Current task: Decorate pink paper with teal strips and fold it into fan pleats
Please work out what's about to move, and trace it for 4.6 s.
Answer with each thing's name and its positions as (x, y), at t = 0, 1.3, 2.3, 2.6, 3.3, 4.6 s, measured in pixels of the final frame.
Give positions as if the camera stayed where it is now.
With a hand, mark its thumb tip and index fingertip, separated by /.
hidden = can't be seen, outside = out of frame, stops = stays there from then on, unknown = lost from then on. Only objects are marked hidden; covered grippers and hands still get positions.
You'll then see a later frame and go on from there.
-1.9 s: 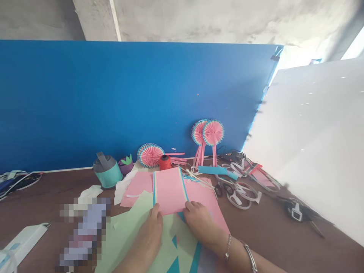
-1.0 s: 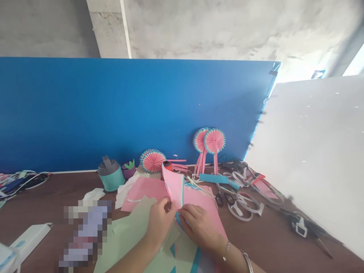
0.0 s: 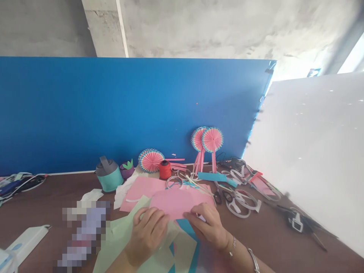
left hand: (163, 217)/(170, 217) (155, 222)/(155, 229) (154, 223)/(153, 229) (154, 223)/(153, 229) (154, 222)/(153, 228) (153, 219)/(153, 225)
right hand: (192, 215)/(184, 214) (190, 214)/(193, 220) (192, 221)/(189, 219) (198, 223)/(190, 218) (192, 215)/(191, 219) (193, 213)/(193, 215)

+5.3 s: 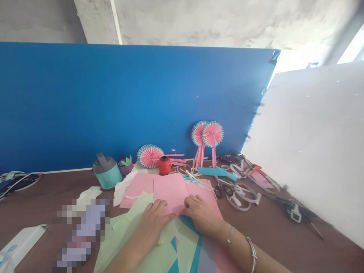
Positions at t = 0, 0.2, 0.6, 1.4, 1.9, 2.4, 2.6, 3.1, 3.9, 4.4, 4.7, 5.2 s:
pink paper sheet with teal edge strips: (171, 194) (171, 194) (171, 196) (159, 192) (169, 191) (169, 196) stops
left hand: (161, 223)/(176, 215) (161, 221)/(168, 223) (150, 219)/(157, 227) (159, 205)/(161, 214) (164, 213)/(172, 203) (163, 217)/(168, 220) (161, 219)/(164, 224) (155, 217)/(154, 222) (154, 214)/(151, 220) (153, 214)/(155, 210) (161, 218)/(176, 214) (147, 220)/(155, 228)
right hand: (189, 214)/(182, 215) (189, 216)/(187, 220) (188, 213)/(191, 218) (182, 213)/(177, 212) (181, 215)/(179, 214) (187, 209)/(187, 215) (189, 211)/(188, 216) (190, 210)/(187, 212) (188, 207)/(188, 209) (189, 207)/(186, 206) (185, 212)/(179, 214) (190, 213)/(189, 216)

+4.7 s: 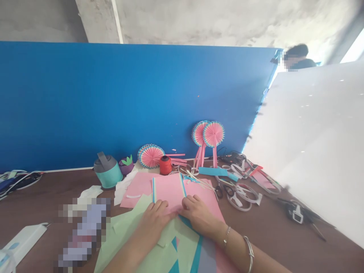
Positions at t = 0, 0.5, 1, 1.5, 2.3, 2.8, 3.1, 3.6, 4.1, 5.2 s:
pink paper sheet with teal edge strips: (169, 193) (169, 195) (167, 187) (156, 183) (170, 198) stops
left hand: (162, 217)/(177, 214) (147, 219)/(155, 228) (165, 208)/(167, 215) (149, 204)/(156, 194) (165, 220)/(168, 217) (160, 216)/(163, 223) (156, 212)/(158, 215) (157, 211)/(157, 214) (155, 211)/(157, 214) (145, 209)/(154, 210)
right hand: (185, 212)/(180, 213) (190, 213)/(189, 216) (187, 204)/(184, 206) (188, 216)/(180, 209) (190, 211)/(189, 215) (195, 213)/(191, 216) (194, 209)/(189, 211) (194, 209)/(190, 211) (194, 209)/(192, 211) (192, 211)/(190, 214)

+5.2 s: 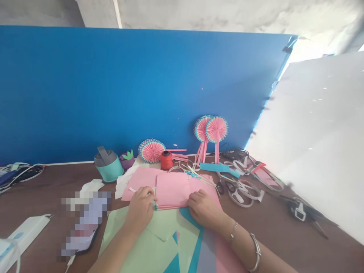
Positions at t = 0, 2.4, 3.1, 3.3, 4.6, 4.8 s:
left hand: (146, 204)/(155, 204) (192, 263)/(197, 242) (161, 208)/(165, 212) (161, 207)/(165, 211) (160, 215)/(161, 217) (159, 211)/(161, 210)
right hand: (193, 206)/(191, 209) (190, 205)/(188, 210) (196, 221)/(185, 200) (197, 214)/(190, 207) (195, 207)/(193, 208) (196, 206)/(191, 206)

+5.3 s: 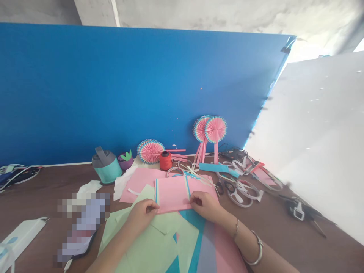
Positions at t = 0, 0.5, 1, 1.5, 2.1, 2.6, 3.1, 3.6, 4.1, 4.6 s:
pink paper sheet with teal edge strips: (173, 194) (172, 195) (172, 192) (172, 194) (164, 194) (160, 182) (169, 196) (170, 197) stops
left hand: (157, 210)/(159, 211) (156, 210)/(159, 213) (153, 215)/(174, 210) (150, 215)/(163, 219) (170, 205)/(165, 219) (158, 201)/(159, 213) (166, 210)/(173, 202) (162, 212)/(167, 216) (158, 211)/(162, 213) (157, 208)/(159, 211)
right hand: (196, 206)/(192, 207) (196, 207)/(191, 207) (195, 208)/(180, 205) (190, 207)/(192, 213) (184, 209)/(183, 212) (182, 212)/(175, 209) (179, 211)/(180, 215) (192, 209)/(187, 211) (191, 204)/(186, 205) (191, 202)/(187, 204)

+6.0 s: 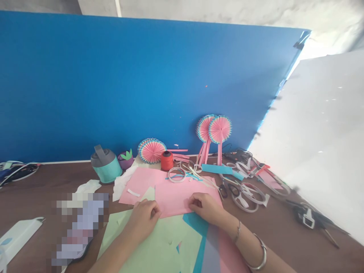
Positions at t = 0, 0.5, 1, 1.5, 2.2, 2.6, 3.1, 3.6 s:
pink paper sheet with teal edge strips: (173, 201) (172, 199) (175, 192) (164, 187) (166, 199) (167, 199) (169, 196) (175, 198)
left hand: (157, 212)/(158, 217) (156, 216)/(175, 215) (151, 205)/(158, 200) (160, 206)/(163, 211) (161, 210)/(175, 203) (162, 212)/(177, 201) (166, 213)/(170, 214) (161, 219)/(163, 208)
right hand: (193, 207)/(191, 208) (193, 212)/(184, 216) (193, 202)/(192, 207) (182, 222)/(176, 220) (186, 226)/(179, 208) (185, 215)/(180, 210) (190, 207)/(188, 212) (197, 208)/(194, 210)

